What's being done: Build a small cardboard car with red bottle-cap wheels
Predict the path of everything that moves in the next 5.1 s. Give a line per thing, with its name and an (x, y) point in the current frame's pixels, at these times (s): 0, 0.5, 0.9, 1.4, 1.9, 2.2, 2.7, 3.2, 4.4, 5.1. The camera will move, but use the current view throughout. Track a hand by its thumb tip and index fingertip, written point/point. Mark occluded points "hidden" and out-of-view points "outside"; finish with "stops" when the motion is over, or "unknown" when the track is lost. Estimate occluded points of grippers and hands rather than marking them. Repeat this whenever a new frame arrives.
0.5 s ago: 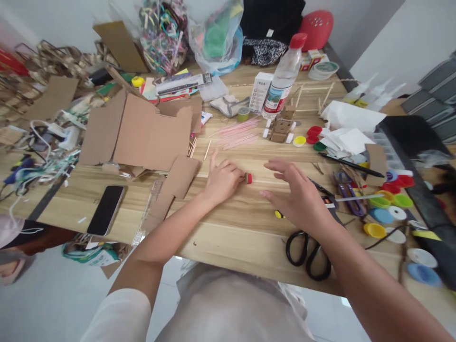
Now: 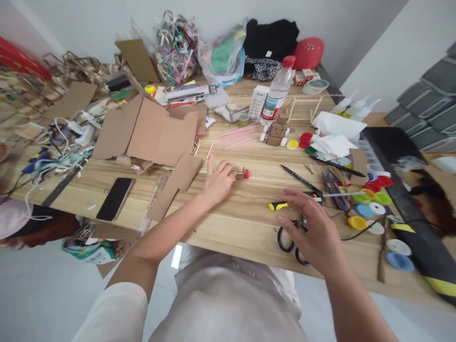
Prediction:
cardboard axle assembly with red bottle-cap wheels: (241, 174) (242, 179) (242, 179) (232, 177) (231, 178) (230, 178) (230, 178) (235, 175) (244, 171) (240, 169)
left hand: (230, 177)/(237, 178) (229, 182)/(238, 175) (233, 184)/(239, 173) (220, 178)/(223, 165) (220, 179)/(223, 167) (219, 180)/(223, 167) (220, 180)/(223, 167) (220, 179)/(225, 166) (235, 175)/(238, 174) (232, 171)/(236, 172)
right hand: (277, 210)/(275, 200) (287, 223)/(283, 213) (276, 216)/(271, 205) (237, 178)/(235, 182) (236, 177)/(236, 181) (233, 177)/(230, 180) (233, 178)/(230, 182) (240, 170)/(233, 166) (267, 199)/(259, 196) (262, 215)/(257, 212)

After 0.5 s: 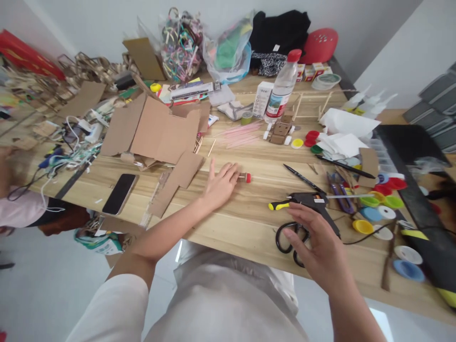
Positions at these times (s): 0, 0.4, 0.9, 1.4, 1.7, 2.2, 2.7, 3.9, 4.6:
cardboard axle assembly with red bottle-cap wheels: (243, 178) (243, 178) (232, 176) (232, 177) (231, 177) (231, 176) (236, 174) (245, 169) (242, 168)
left hand: (230, 180)/(239, 174) (234, 182)/(240, 171) (221, 177)/(224, 163) (221, 177)/(224, 165) (220, 178)/(224, 165) (220, 179)/(224, 166) (220, 177)/(226, 165) (236, 174)/(239, 173) (233, 169)/(237, 171)
right hand: (285, 224)/(282, 213) (274, 216)/(270, 205) (238, 176)/(236, 180) (237, 176)/(237, 180) (234, 176)/(231, 179) (234, 177)/(231, 180) (241, 169)/(234, 164) (266, 199)/(257, 196) (260, 215)/(255, 211)

